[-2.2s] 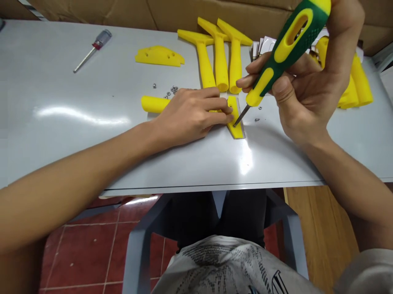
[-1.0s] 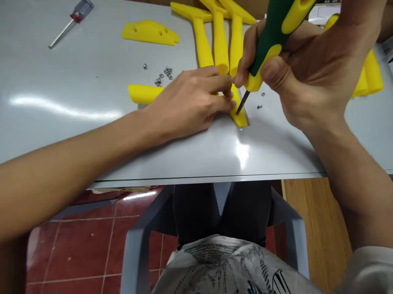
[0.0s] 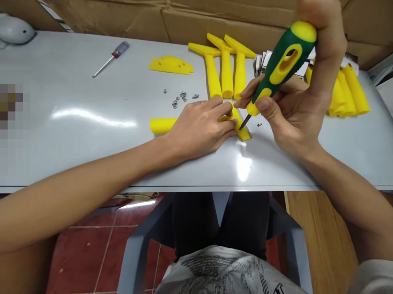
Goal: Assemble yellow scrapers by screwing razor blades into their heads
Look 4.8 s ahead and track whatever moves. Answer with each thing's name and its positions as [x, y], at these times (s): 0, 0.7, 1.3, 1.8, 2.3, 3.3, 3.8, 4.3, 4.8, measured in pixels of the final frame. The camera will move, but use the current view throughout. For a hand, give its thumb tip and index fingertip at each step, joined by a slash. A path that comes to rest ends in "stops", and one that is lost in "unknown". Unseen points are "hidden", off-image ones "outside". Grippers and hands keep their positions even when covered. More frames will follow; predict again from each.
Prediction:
green and yellow screwdriver: [279, 69] [279, 69] [277, 70] [290, 98] [285, 115] stops
yellow scraper with razor blade: [239, 124] [238, 122] [239, 124] [239, 126] [244, 119] [241, 116] [242, 117] [244, 120] [245, 123]
small metal screw: [259, 125] [259, 125] [259, 125] [259, 125] [259, 125] [256, 124] [256, 120] [250, 107] [245, 109]
left hand: [233, 126]/[231, 129] [231, 123]/[231, 128] [232, 124]/[232, 128] [225, 121]/[234, 124] [235, 124]/[237, 116] [240, 125]/[238, 96] [240, 127]/[239, 98] [240, 128]/[240, 103] [244, 129]/[243, 111]
right hand: [260, 92]/outside [277, 110]/[309, 1] [251, 96]/outside [274, 108]/[266, 81] [263, 98]/[261, 100] [264, 120]/[257, 128] [265, 117]/[258, 123] [253, 103]/[243, 115] [238, 109]/[246, 112]

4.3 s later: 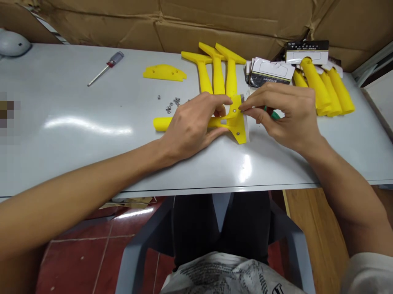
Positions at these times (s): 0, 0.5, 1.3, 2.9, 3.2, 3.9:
yellow scraper with razor blade: [236, 122] [237, 125] [241, 122] [233, 118] [231, 115] [222, 105]
small metal nut: hidden hidden hidden [252, 114] [251, 92] [231, 119]
left hand: [233, 130]/[232, 106] [236, 131]/[235, 114] [231, 132]/[239, 120] [214, 120]/[227, 111] unknown
right hand: [243, 105]/[235, 117] [229, 112]/[238, 114] [227, 110]/[236, 104] [259, 112]/[254, 115] [256, 96]/[248, 100] [231, 121]/[230, 122]

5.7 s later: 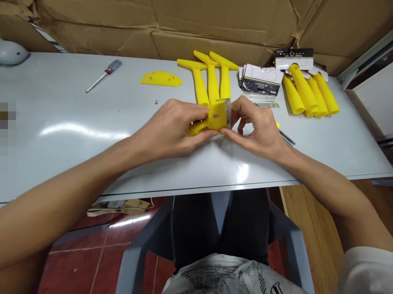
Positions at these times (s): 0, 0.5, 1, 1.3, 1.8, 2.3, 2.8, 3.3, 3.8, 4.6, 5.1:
green and yellow screwdriver: [278, 126] [278, 126] [278, 126] [278, 126] [278, 126] [278, 126] [278, 126] [278, 126] [278, 126] [267, 116] [262, 83]
yellow scraper with razor blade: [216, 116] [213, 124] [209, 111] [213, 119] [214, 117] [214, 117] [216, 113] [219, 116] [216, 126] [216, 132] [215, 143]
small metal screw: hidden hidden [211, 123] hidden hidden hidden hidden hidden hidden hidden [219, 132]
small metal nut: hidden [219, 148] [218, 148] [217, 132] [220, 131] [222, 131] hidden hidden hidden hidden hidden
left hand: [212, 132]/[204, 135] [205, 126]/[200, 131] [206, 127]/[195, 131] [218, 139]/[197, 141] [223, 135]/[206, 143] [220, 134]/[206, 141] [221, 134]/[210, 139] unknown
right hand: [219, 131]/[225, 123] [253, 119]/[244, 121] [220, 145]/[218, 148] [221, 131]/[217, 133] [222, 128]/[219, 133] [219, 132]/[222, 131] [212, 136]/[228, 117] [212, 138]/[232, 125] [225, 127]/[229, 132] [257, 122]/[250, 104] [249, 83]/[264, 39]

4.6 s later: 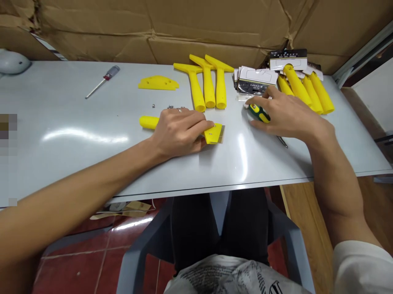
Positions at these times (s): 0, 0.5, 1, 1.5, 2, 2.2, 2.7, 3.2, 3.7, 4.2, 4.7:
green and yellow screwdriver: [263, 116] [255, 85] [253, 84] [241, 78] [246, 81] [245, 81] [245, 84] [248, 86] stops
yellow scraper with razor blade: [212, 133] [212, 144] [213, 145] [215, 148] stops
left hand: [210, 128]/[210, 128] [215, 134]/[207, 137] [215, 134]/[206, 140] [214, 136]/[206, 139] [216, 137]/[207, 140] [216, 137]/[208, 142] [215, 137]/[207, 140] [215, 137]/[209, 142] [217, 134]/[209, 142] [214, 137]/[207, 141] [215, 137]/[210, 142]
right hand: [253, 122]/[246, 105] [239, 86]/[254, 43] [248, 71]/[250, 38] [240, 81]/[241, 32] [239, 88]/[250, 37] [244, 81]/[255, 38] [246, 77]/[266, 42] [253, 69]/[251, 40] [257, 92]/[260, 53] [250, 92]/[253, 49] [266, 84]/[261, 59]

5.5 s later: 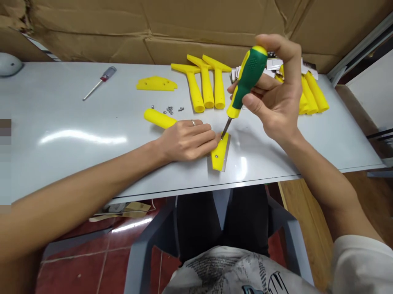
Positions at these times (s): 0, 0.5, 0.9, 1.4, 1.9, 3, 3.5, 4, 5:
green and yellow screwdriver: [244, 85] [279, 54] [282, 57] [268, 62] [253, 71] [251, 72] [245, 76] [248, 75] hidden
yellow scraper with razor blade: [219, 150] [218, 126] [220, 122] [222, 128] [225, 128] [226, 129] [226, 132] [229, 130] [228, 129]
left hand: [215, 136]/[211, 145] [209, 122]/[210, 124] [212, 128]/[220, 111] [210, 127]/[218, 124] [213, 127]/[223, 124] [213, 128]/[224, 125] [214, 130]/[225, 129] [216, 129]/[225, 131] [214, 130]/[219, 125]
right hand: [245, 98]/[249, 39] [284, 66]/[319, 12] [278, 67]/[282, 14] [267, 75]/[296, 21] [242, 94]/[258, 20] [251, 95]/[256, 26] [247, 105]/[252, 33] [234, 95]/[251, 41] unknown

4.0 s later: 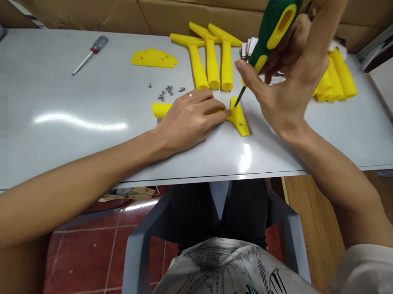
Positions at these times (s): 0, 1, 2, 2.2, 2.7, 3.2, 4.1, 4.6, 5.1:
green and yellow screwdriver: [265, 45] hidden [261, 50] [259, 53] [263, 51] [263, 48] [263, 42] [266, 47] [262, 56]
left hand: [222, 115]/[231, 118] [220, 115]/[225, 111] [219, 115]/[227, 112] [218, 114]/[227, 113] [219, 117]/[224, 111] [218, 114]/[227, 111] [220, 116]/[226, 113] [222, 119]/[227, 115] [220, 116]/[229, 113]

